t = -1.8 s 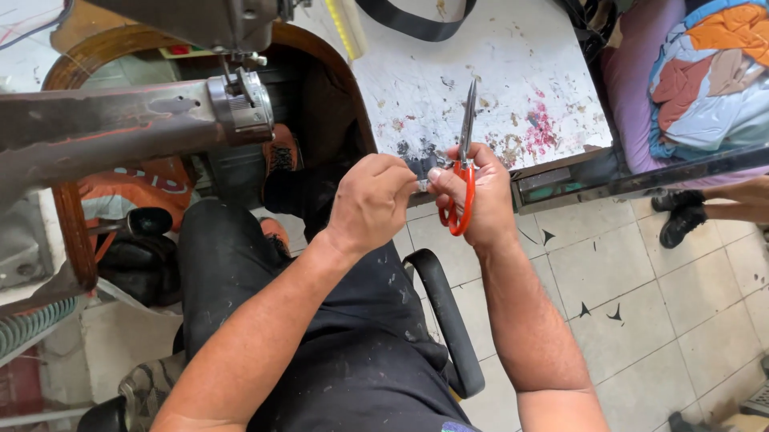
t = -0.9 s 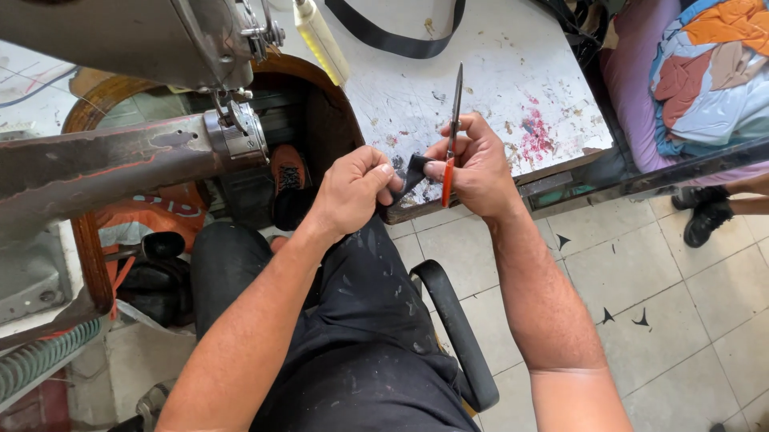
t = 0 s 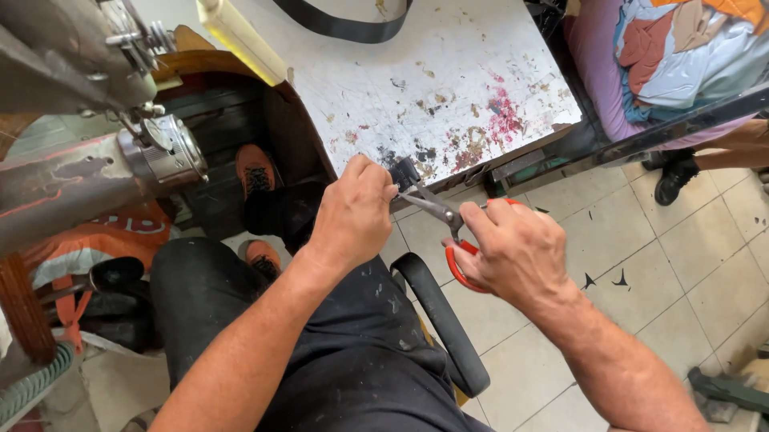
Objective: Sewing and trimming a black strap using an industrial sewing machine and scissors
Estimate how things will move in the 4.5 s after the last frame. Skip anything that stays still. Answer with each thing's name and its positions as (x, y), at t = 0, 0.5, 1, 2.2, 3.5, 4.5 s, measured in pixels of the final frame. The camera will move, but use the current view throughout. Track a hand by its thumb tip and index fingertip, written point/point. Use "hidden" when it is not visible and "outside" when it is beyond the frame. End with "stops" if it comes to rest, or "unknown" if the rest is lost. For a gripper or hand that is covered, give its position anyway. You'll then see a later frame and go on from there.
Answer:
red-handled scissors: (458, 223) (446, 219) (442, 218) (450, 208) (474, 153) (430, 172)
black webbing strap: (405, 174) (405, 174) (403, 176) (394, 185) (389, 197) (390, 200)
left hand: (393, 183)/(384, 192) (399, 190)/(387, 201) (401, 204)/(385, 213) (376, 196)/(357, 146) (371, 204)/(374, 174) (376, 202)/(380, 178)
right hand: (445, 234)/(469, 212) (444, 231)/(459, 206) (430, 231)/(454, 207) (429, 217)/(453, 193) (437, 165)/(454, 145) (406, 193)/(426, 157)

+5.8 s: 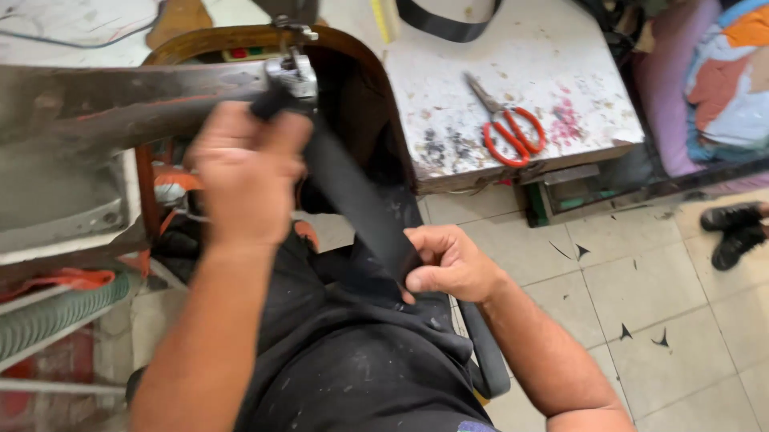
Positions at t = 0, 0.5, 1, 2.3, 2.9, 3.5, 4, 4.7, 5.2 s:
black webbing strap: (348, 192) (343, 224) (425, 256) (434, 224) (403, 195) (337, 204) (325, 182) (320, 116) (312, 105)
right hand: (411, 286)/(401, 269) (555, 233)/(556, 226) (592, 213)/(604, 196) (449, 210)/(453, 199) (416, 180)/(417, 168) (341, 197)/(340, 192) (333, 172)/(329, 171) (326, 118)/(334, 92) (315, 105)/(326, 90)

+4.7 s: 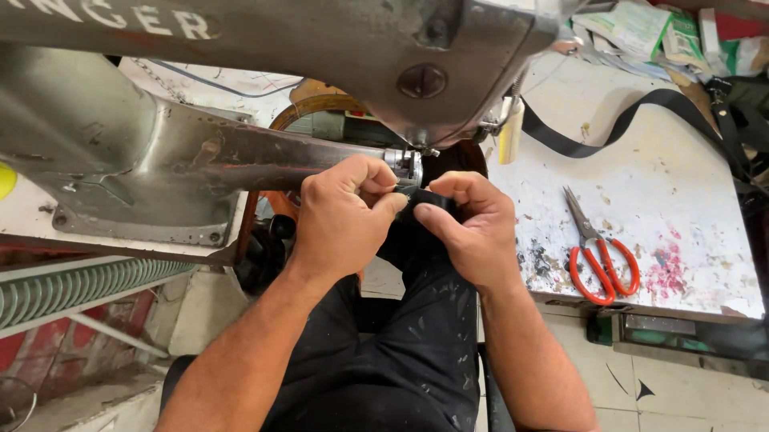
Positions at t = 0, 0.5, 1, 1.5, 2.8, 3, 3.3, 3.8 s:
black webbing strap: (417, 204) (414, 192) (413, 199) (377, 260) (419, 198) (418, 194) stops
left hand: (395, 198)/(390, 187) (407, 199)/(410, 196) (392, 205)/(402, 200) (346, 255)/(371, 251) (397, 195)/(401, 193) (403, 198)/(402, 189) (414, 199)/(403, 183) (411, 195)/(402, 185)
right hand: (421, 205)/(437, 184) (414, 187)/(429, 176) (429, 173)/(425, 169) (449, 210)/(449, 213) (435, 176)/(439, 184) (430, 175)/(436, 181) (426, 175)/(434, 179) (423, 172)/(431, 175)

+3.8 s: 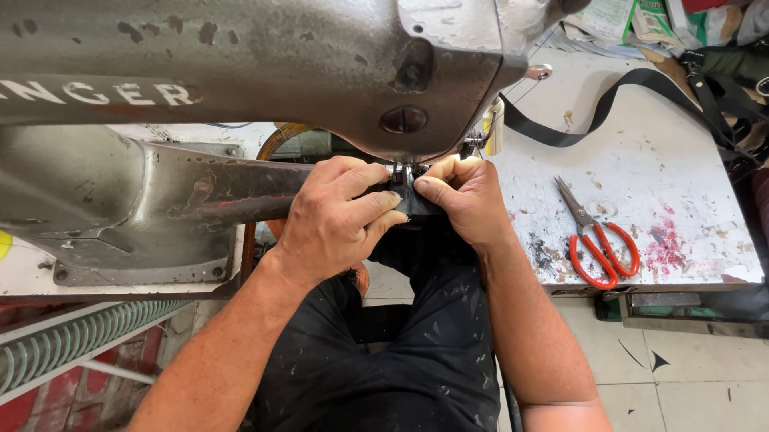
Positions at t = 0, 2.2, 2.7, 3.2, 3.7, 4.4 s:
black webbing strap: (413, 198) (414, 214) (408, 206) (413, 207) stops
left hand: (404, 206)/(394, 198) (229, 226)/(196, 213) (393, 214)/(396, 203) (395, 212)/(395, 209) (401, 207)/(393, 206) (399, 196)/(381, 200)
right hand: (413, 180)/(422, 181) (487, 165)/(489, 138) (437, 213)/(443, 177) (409, 195)/(410, 191) (409, 190)/(413, 187) (407, 176)/(410, 162)

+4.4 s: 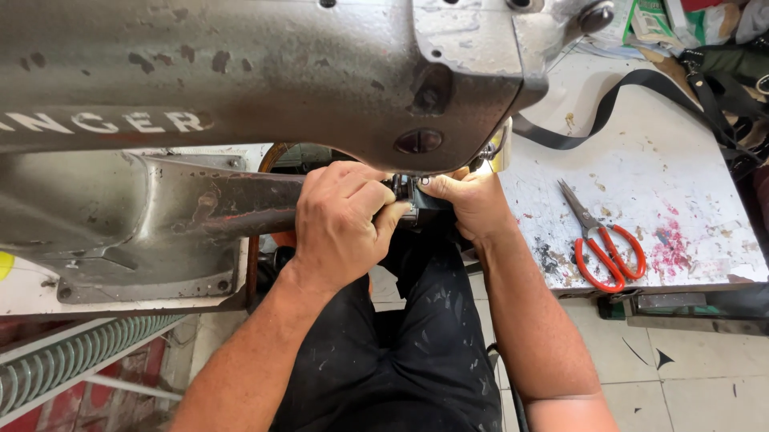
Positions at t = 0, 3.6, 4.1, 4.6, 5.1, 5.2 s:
black webbing strap: (427, 206) (425, 199) (428, 197) (426, 189) (453, 257) (445, 256)
right hand: (413, 176)/(417, 162) (401, 168)/(411, 138) (408, 167)/(415, 141) (424, 172)/(428, 170) (505, 276)/(513, 271) (573, 263)/(584, 251)

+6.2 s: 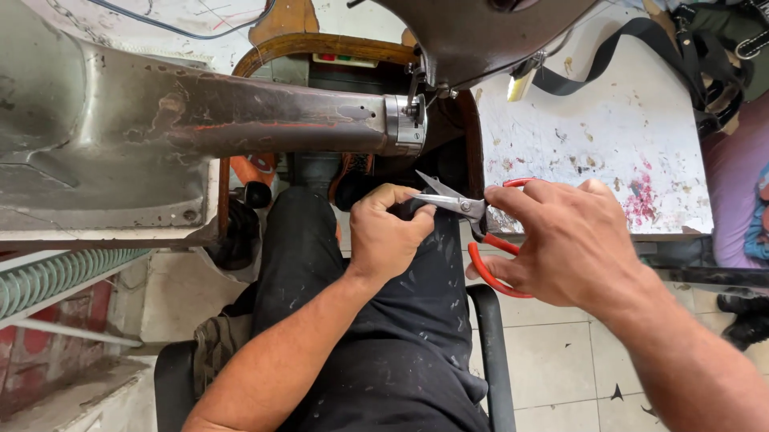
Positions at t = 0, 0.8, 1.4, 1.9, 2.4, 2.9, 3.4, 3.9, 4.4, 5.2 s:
red-handled scissors: (483, 220) (513, 208) (593, 204) (588, 183) (585, 182) (590, 185) (568, 254) (571, 250) (565, 255) (632, 188)
black webbing strap: (408, 208) (469, 217) (547, 214) (535, 196) (536, 193) (532, 205) (532, 213) (543, 210) (548, 209) (530, 243)
left hand: (426, 207)/(423, 202) (455, 209)/(460, 209) (545, 208)/(542, 211) (529, 183)/(526, 197) (544, 182)/(544, 148) (521, 177)/(521, 196) (523, 182)/(523, 203) (527, 203)/(517, 224) (525, 207)/(513, 229) (491, 221)/(501, 214)
right hand: (480, 262)/(487, 197) (474, 226)/(499, 198) (550, 202)/(568, 196) (545, 195)/(569, 171) (543, 197)/(566, 174) (550, 197)/(578, 181) (562, 261)/(524, 263) (551, 260)/(538, 256) (539, 273)/(548, 253) (543, 254)/(539, 233)

